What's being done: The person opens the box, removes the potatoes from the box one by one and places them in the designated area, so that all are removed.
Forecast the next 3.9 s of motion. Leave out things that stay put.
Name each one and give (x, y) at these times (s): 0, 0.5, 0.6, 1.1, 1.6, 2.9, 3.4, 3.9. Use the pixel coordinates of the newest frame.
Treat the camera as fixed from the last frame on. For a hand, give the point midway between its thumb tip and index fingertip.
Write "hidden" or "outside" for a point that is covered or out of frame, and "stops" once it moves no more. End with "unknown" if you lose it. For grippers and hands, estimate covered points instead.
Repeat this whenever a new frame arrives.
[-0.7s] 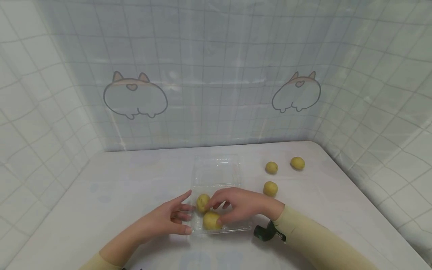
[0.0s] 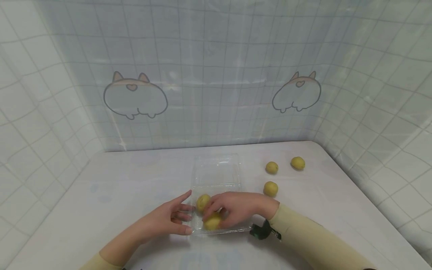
large yellow potato: (213, 222) (213, 221) (213, 221) (213, 210) (215, 204) (237, 186) (252, 181) (272, 178)
right hand: (206, 227) (205, 227) (205, 226) (204, 215) (204, 210) (226, 192) (241, 186) (262, 181)

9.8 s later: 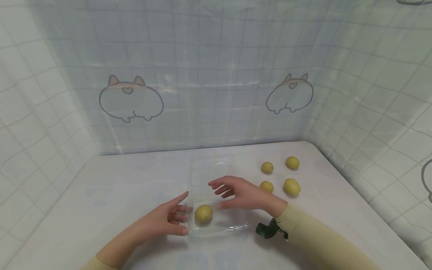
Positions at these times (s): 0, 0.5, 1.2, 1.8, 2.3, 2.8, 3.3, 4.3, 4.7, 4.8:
yellow potato: (204, 214) (204, 214) (204, 213) (204, 216) (204, 218) (208, 202) (227, 183) (278, 170) (291, 168) (294, 169)
right hand: (207, 198) (199, 205) (196, 218) (197, 222) (195, 222) (199, 207) (219, 188) (270, 171) (284, 170) (287, 170)

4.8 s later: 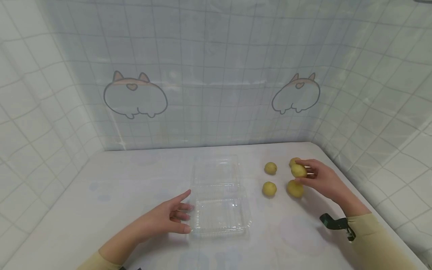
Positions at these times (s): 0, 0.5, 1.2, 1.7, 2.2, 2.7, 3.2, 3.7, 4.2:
yellow potato: (298, 171) (310, 176) (316, 181) (315, 184) stops
right hand: (291, 172) (304, 176) (310, 181) (309, 185) stops

